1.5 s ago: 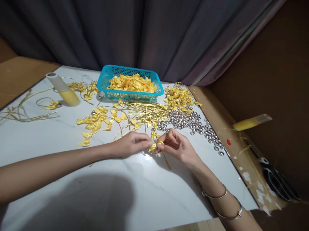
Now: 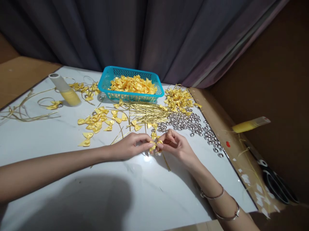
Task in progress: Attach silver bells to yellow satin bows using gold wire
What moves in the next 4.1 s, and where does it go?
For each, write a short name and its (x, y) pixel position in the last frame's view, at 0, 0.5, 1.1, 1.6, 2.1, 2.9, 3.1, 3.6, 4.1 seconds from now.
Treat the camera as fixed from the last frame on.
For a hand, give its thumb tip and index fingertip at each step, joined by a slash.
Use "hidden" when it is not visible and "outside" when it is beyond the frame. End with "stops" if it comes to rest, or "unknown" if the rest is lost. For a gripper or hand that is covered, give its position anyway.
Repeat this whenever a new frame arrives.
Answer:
yellow satin bow with silver bell and gold loop: (155, 146) (154, 142) (154, 142) (154, 141) (153, 138) (153, 135) stops
sewing needle with thin thread: (158, 143) (181, 131) (183, 129) (185, 128) (158, 139) (155, 142) (155, 142) stops
left hand: (153, 145)/(153, 150) (153, 143)/(151, 149) (151, 143)/(148, 149) (151, 143)/(149, 149) (151, 138)/(150, 144) (151, 133)/(151, 141) (151, 133)/(151, 142) (151, 133)/(150, 141) (152, 133)/(152, 139)
right hand: (156, 145)/(173, 142) (198, 118)/(197, 134) (251, 108)/(242, 130) (191, 131)/(188, 132) (157, 138)/(160, 147) (157, 143)/(154, 151) (157, 143)/(154, 150) (156, 143)/(154, 149) (156, 143)/(152, 147)

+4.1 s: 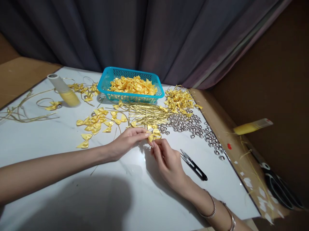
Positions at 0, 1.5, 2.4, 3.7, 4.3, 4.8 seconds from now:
yellow satin bow with silver bell and gold loop: (153, 136) (153, 143) (155, 167) (154, 159) (153, 161) (153, 158)
sewing needle with thin thread: (153, 142) (154, 149) hidden hidden hidden hidden
left hand: (151, 135)/(151, 141) (153, 143)/(149, 151) (154, 164)/(149, 168) (154, 158)/(151, 163) (153, 160)/(148, 165) (153, 158)/(148, 163)
right hand: (155, 145)/(152, 149) (159, 145)/(165, 145) (150, 154)/(162, 161) (157, 159)/(155, 156) (153, 157)/(158, 157) (155, 147)/(161, 156)

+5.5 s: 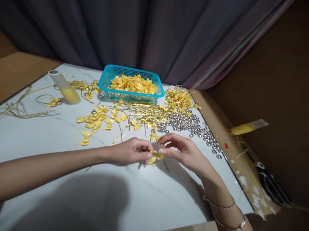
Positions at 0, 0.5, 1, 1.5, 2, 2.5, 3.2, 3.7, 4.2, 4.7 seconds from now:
yellow satin bow with silver bell and gold loop: (154, 158) (154, 152) (153, 153) (154, 152) (154, 153) (156, 153) (155, 157) (154, 163) (153, 166) (153, 167)
sewing needle with thin thread: (158, 148) (162, 149) (160, 150) (158, 150) (158, 149) (158, 144) (158, 137) (180, 128) (206, 119) (212, 118)
left hand: (154, 156)/(150, 161) (154, 151)/(151, 156) (156, 148)/(154, 155) (155, 150)/(153, 156) (155, 151)/(153, 156) (155, 154)/(152, 160) (155, 157)/(150, 162) (153, 164)/(149, 169) (149, 167)/(148, 172) (147, 167)/(147, 173)
right hand: (159, 150)/(160, 146) (158, 151)/(158, 151) (158, 150)/(157, 153) (158, 149)/(156, 153) (158, 149)/(156, 153) (160, 150)/(152, 137) (168, 141)/(156, 140) (187, 130)/(179, 130) (207, 125)/(205, 125) (212, 123)/(210, 124)

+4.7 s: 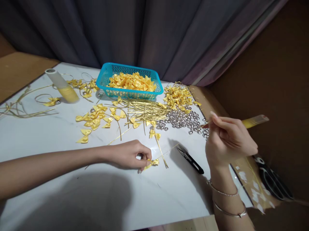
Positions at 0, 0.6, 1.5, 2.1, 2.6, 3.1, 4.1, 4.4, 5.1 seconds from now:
yellow satin bow with silver bell and gold loop: (152, 164) (152, 158) (155, 147) (152, 154) (151, 154) (152, 153) (154, 148) (152, 147) (154, 149)
sewing needle with thin thread: (210, 114) (211, 110) (194, 134) (157, 152) (156, 152) (156, 150) (160, 145) (211, 141) (151, 159)
left hand: (146, 164)/(146, 169) (153, 158)/(147, 161) (155, 145)/(152, 151) (155, 150)/(152, 157) (153, 150)/(152, 157) (152, 148)/(151, 153) (153, 149)/(152, 156) (152, 146)/(150, 153) (152, 151)/(150, 157)
right hand: (210, 118)/(208, 120) (213, 116)/(216, 110) (212, 138)/(204, 132) (160, 154)/(155, 157) (159, 153)/(153, 156) (159, 151)/(154, 153) (166, 147)/(158, 147) (238, 148)/(239, 144) (155, 159)/(161, 159)

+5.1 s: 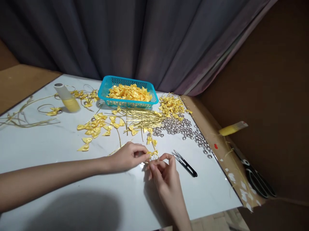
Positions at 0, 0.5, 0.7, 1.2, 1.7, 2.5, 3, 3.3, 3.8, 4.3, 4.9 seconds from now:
yellow satin bow with silver bell and gold loop: (152, 155) (153, 158) (154, 158) (153, 158) (153, 156) (153, 157) (152, 158) (150, 164) (153, 163) (153, 164) (155, 166)
sewing needle with thin thread: (150, 163) (149, 163) (149, 163) (149, 163) (155, 164) (154, 164) (150, 171) (153, 164) (160, 162) (149, 170) (162, 164)
left hand: (150, 156)/(148, 162) (150, 159)/(147, 167) (151, 160)/(147, 168) (151, 159)/(147, 167) (151, 156)/(148, 163) (151, 158)/(148, 165) (150, 161)/(147, 167) (149, 167)/(148, 172) (149, 167)/(150, 171) (148, 171)/(147, 175) (146, 172)/(149, 177)
right hand: (153, 163)/(158, 163) (150, 162)/(161, 164) (150, 162)/(161, 165) (150, 163)/(159, 165) (156, 162)/(162, 166) (158, 163)/(156, 163) (150, 172)/(151, 180) (151, 163)/(153, 173) (160, 158)/(161, 168) (150, 170)/(154, 184) (159, 161)/(162, 171)

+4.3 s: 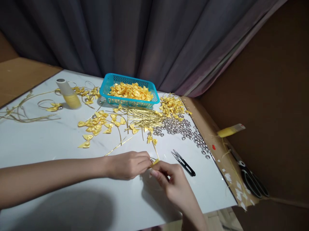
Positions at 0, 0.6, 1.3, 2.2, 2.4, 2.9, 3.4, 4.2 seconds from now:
yellow satin bow with silver bell and gold loop: (154, 162) (155, 164) (151, 150) (147, 132) (148, 130) (148, 131) (149, 132) (150, 136)
sewing needle with thin thread: (150, 169) (163, 163) (153, 160) (146, 148) (149, 145) (158, 138) (147, 140) (145, 144)
left hand: (149, 169)/(148, 173) (147, 170)/(150, 175) (150, 150)/(148, 158) (147, 133)/(146, 141) (147, 132)/(146, 140) (147, 132)/(146, 140) (148, 135)/(145, 143) (148, 136)/(148, 144)
right hand: (152, 169)/(155, 182) (161, 160)/(163, 169) (156, 161)/(150, 164) (152, 148)/(152, 152) (153, 145)/(149, 152) (161, 137)/(157, 146) (151, 140)/(163, 149) (148, 145)/(149, 147)

